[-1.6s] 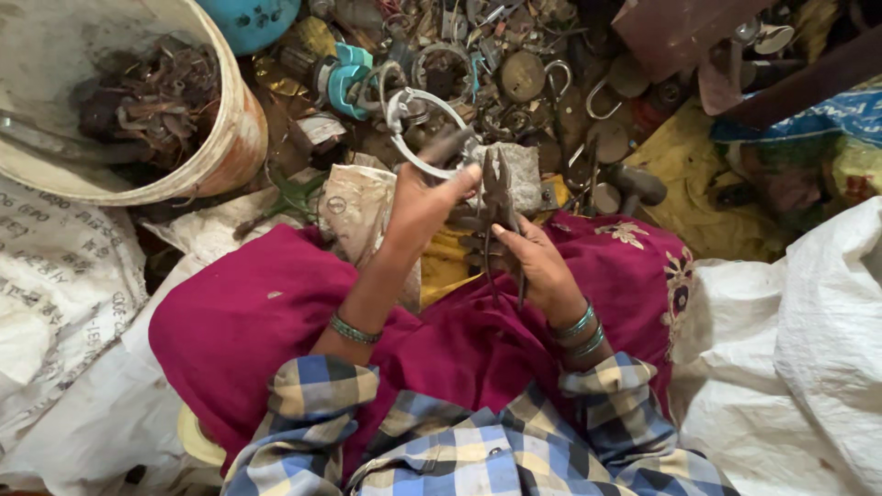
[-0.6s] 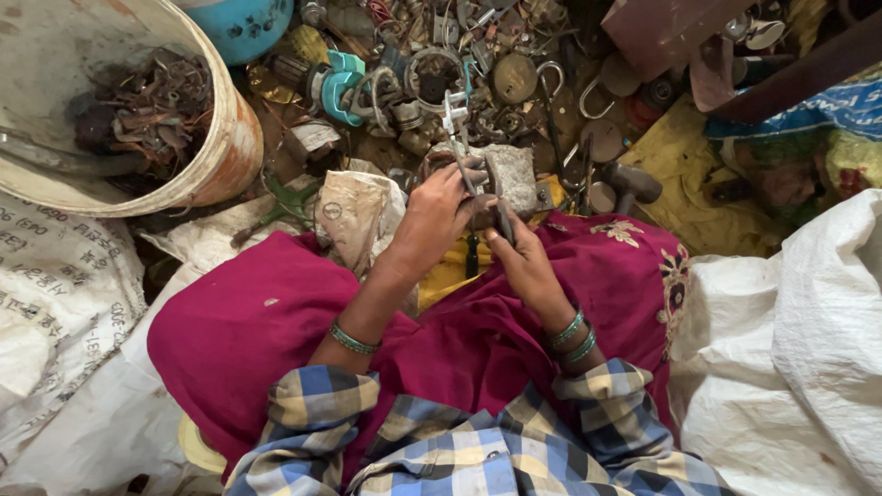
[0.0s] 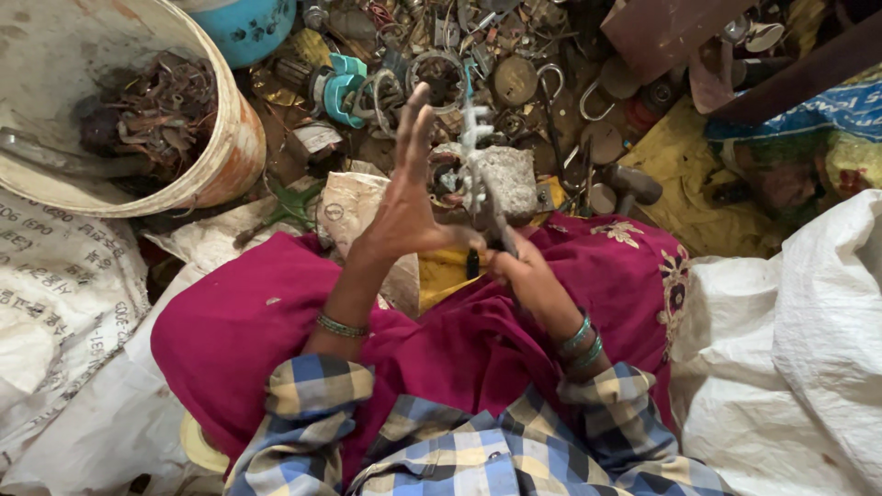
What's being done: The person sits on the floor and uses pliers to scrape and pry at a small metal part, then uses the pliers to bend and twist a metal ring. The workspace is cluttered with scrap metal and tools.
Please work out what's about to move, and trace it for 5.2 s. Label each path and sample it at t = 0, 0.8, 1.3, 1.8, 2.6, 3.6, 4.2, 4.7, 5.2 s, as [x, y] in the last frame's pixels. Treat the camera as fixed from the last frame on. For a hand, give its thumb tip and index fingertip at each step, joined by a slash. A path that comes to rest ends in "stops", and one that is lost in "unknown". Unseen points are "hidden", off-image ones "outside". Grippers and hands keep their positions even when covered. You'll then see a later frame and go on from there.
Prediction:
silver metal ring with studs: [471, 158] [418, 178] [430, 180] [430, 167] [426, 168] [421, 164] [432, 169] [433, 182] [438, 211]
dark steel pliers: [502, 231] [467, 257] [493, 231] [466, 254] [466, 253] [467, 250] [469, 253] stops
left hand: [489, 252]/[423, 118] [448, 191]/[405, 129] [397, 127]/[437, 132] [459, 160]/[420, 108] [453, 155]/[411, 108] [450, 155]/[403, 102] [461, 164]/[413, 107] [479, 216]/[431, 135] [482, 275]/[451, 202]
right hand: [489, 258]/[478, 243] [465, 283]/[469, 270] [493, 238]/[496, 214] [458, 275]/[440, 252] [459, 273]/[447, 243] [464, 270]/[448, 266] [463, 273]/[450, 249] [466, 272]/[453, 247] [466, 278]/[462, 242]

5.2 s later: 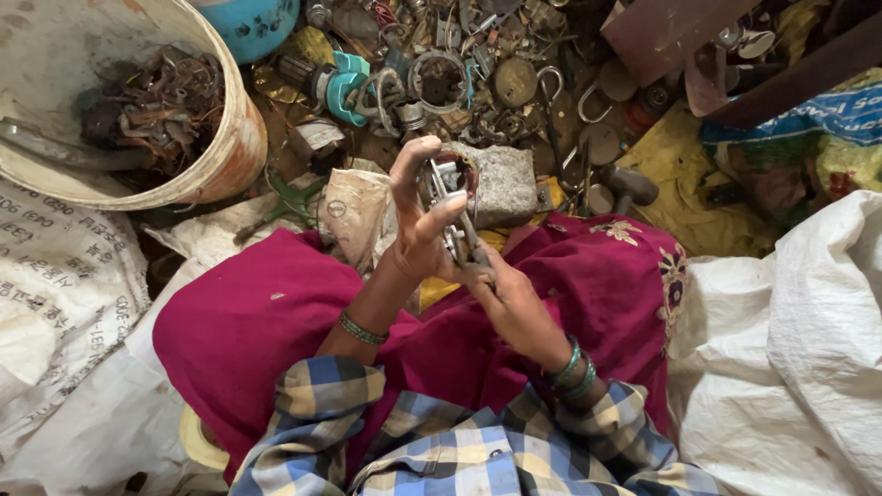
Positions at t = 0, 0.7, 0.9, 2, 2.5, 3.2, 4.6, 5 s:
silver metal ring with studs: [446, 209] [417, 176] [418, 173] [451, 179] [465, 195] [466, 197] [478, 206] [473, 189]
dark steel pliers: [477, 254] [476, 247] [484, 247] [486, 286] [486, 287] [483, 285] [500, 278] [507, 267]
left hand: [489, 274]/[460, 199] [436, 199]/[394, 132] [404, 172]/[393, 121] [430, 170]/[465, 112] [441, 207]/[492, 142] [448, 212]/[499, 147] [483, 235]/[516, 175] [484, 211]/[498, 141]
right hand: [470, 277]/[466, 242] [477, 264]/[481, 252] [484, 261]/[486, 240] [487, 304]/[464, 307] [489, 306]/[485, 324] [486, 305]/[488, 329] [496, 296]/[503, 305] [515, 277]/[516, 265]

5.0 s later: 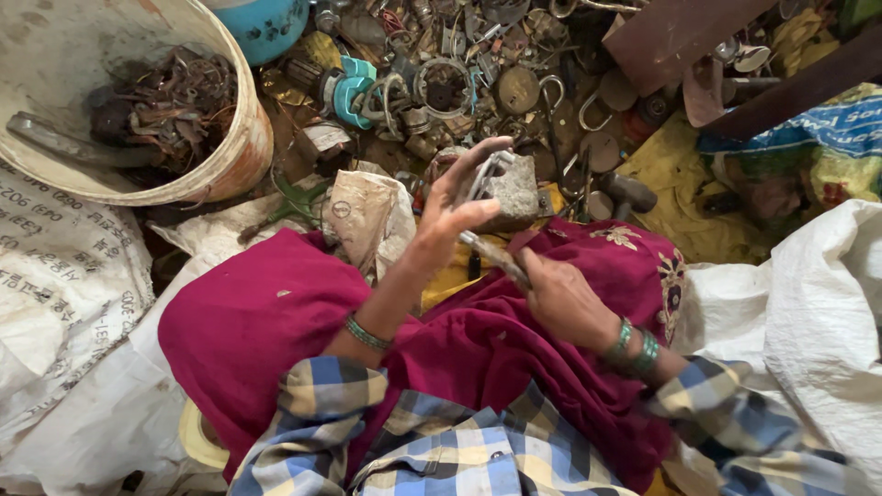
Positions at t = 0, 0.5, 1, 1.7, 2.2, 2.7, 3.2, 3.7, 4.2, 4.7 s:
silver metal ring with studs: [480, 189] [436, 173] [429, 174] [418, 180] [455, 167] [462, 199] [477, 220] [508, 202] [494, 205] [498, 209]
dark steel pliers: [510, 267] [489, 255] [471, 249] [468, 250] [505, 229] [502, 239] [505, 217] [539, 193] [552, 206] [530, 222]
left hand: [490, 210]/[505, 143] [448, 161]/[425, 117] [452, 155]/[413, 121] [423, 151]/[398, 129] [479, 187]/[413, 104] [487, 195]/[461, 134] [458, 165]/[498, 184] [528, 220]/[490, 144] [487, 179]/[488, 168] [506, 190]/[483, 172]
right hand: [517, 278]/[519, 266] [485, 273]/[470, 269] [466, 267]/[462, 268] [461, 254]/[470, 255] [493, 234]/[495, 238] [488, 244]/[488, 242] [512, 232]/[516, 212] [532, 199]/[541, 197] [540, 219]/[534, 224] [520, 230]/[511, 217]

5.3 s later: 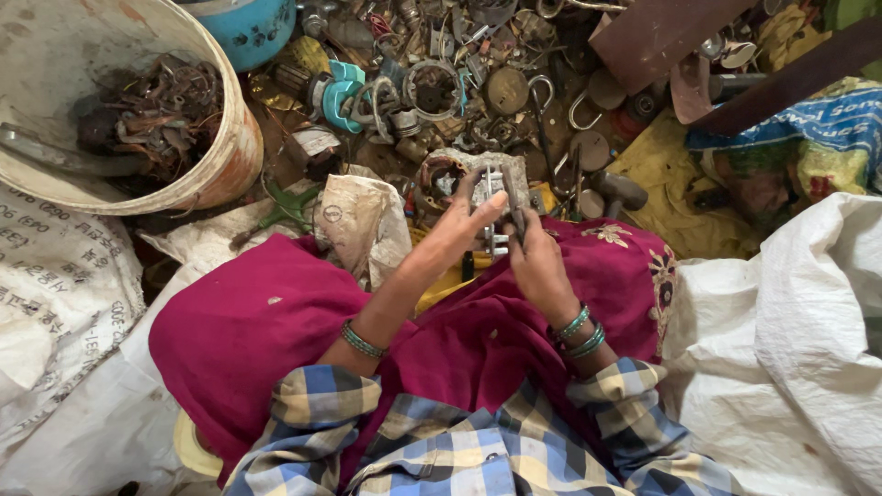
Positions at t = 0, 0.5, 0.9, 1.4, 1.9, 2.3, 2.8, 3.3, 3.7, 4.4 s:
silver metal ring with studs: [491, 211] [482, 212] [485, 207] [535, 264] [540, 272] [538, 281] [538, 286] [533, 281] [530, 278] [526, 279]
dark steel pliers: [518, 216] [531, 214] [546, 247] [564, 292] [567, 324] stops
left hand: [496, 198]/[477, 170] [461, 177]/[494, 174] [464, 188]/[492, 183] [515, 235]/[529, 218] [532, 265]/[539, 241] [538, 282]/[549, 259] [540, 286]/[552, 264] [533, 282]/[545, 259] [533, 280]/[545, 256] [529, 281]/[538, 255]
right hand: [509, 227]/[513, 211] [521, 223]/[516, 224] [540, 265]/[522, 267] [556, 310]/[541, 300] [560, 344]/[539, 330] [562, 349]/[542, 343] [561, 353]/[544, 346] [555, 352]/[539, 346] [554, 349]/[530, 333] [553, 342]/[555, 349]

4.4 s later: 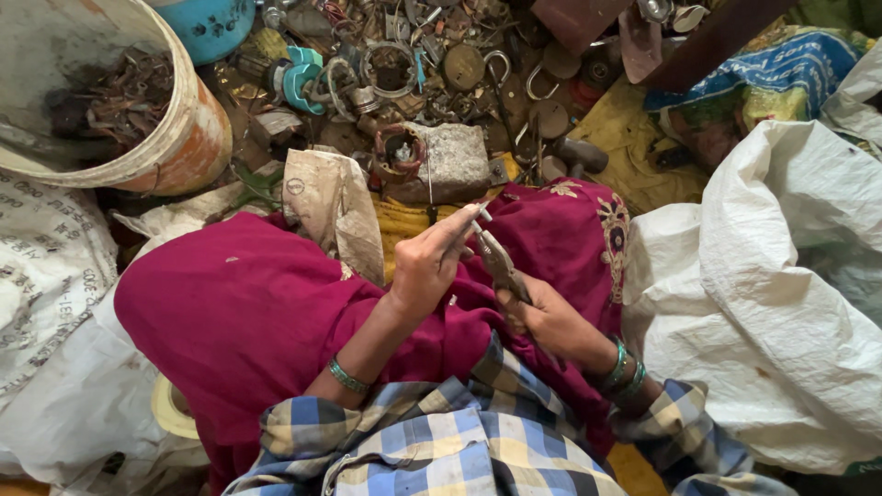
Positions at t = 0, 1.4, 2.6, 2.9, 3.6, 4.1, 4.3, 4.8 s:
silver metal ring with studs: [463, 229] [442, 179] [438, 188] [434, 197] [462, 188] [461, 210] [456, 210] [455, 219]
dark steel pliers: [507, 278] [501, 244] [489, 243] [480, 255] [522, 213] [493, 275] [484, 266] [479, 264]
left hand: [467, 232]/[472, 203] [445, 177]/[441, 149] [468, 213]/[395, 137] [460, 200]/[433, 136] [484, 162]/[483, 133] [479, 176]/[498, 182] [471, 179]/[488, 198] [477, 192]/[497, 200]
right hand: [499, 295]/[502, 302] [490, 261]/[477, 258] [475, 256]/[471, 255] [469, 270]/[474, 270] [530, 222]/[532, 201] [488, 293]/[465, 282] [478, 284]/[456, 288] [475, 282]/[455, 280]

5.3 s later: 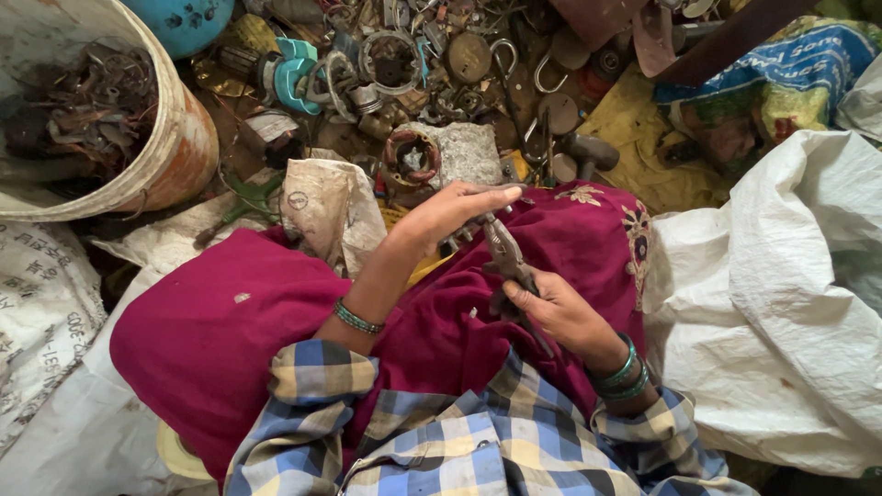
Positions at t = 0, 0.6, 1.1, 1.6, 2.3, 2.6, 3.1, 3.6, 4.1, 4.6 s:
silver metal ring with studs: [478, 222] [479, 221] [482, 213] [479, 210] [478, 206] [478, 204] [484, 214] [486, 199] [491, 205] [494, 206]
dark steel pliers: [513, 269] [516, 268] [519, 265] [522, 259] [526, 246] [532, 238] [549, 215] [518, 272] [516, 271] [524, 273]
left hand: [509, 195]/[517, 194] [508, 195]/[512, 191] [511, 202]/[513, 197] [506, 197]/[510, 202] [505, 185]/[510, 190] [506, 182]/[514, 174] [504, 172]/[508, 174] [500, 187]/[524, 163] [506, 204]/[530, 174] [517, 217]/[536, 177]
right hand: [507, 288]/[488, 283] [511, 285]/[501, 293] [508, 286]/[508, 287] [512, 274]/[509, 278] [522, 251]/[527, 246] [539, 246]/[540, 236] [561, 210]/[562, 201] [512, 289]/[493, 283] [511, 290]/[487, 281] [516, 292]/[527, 309]

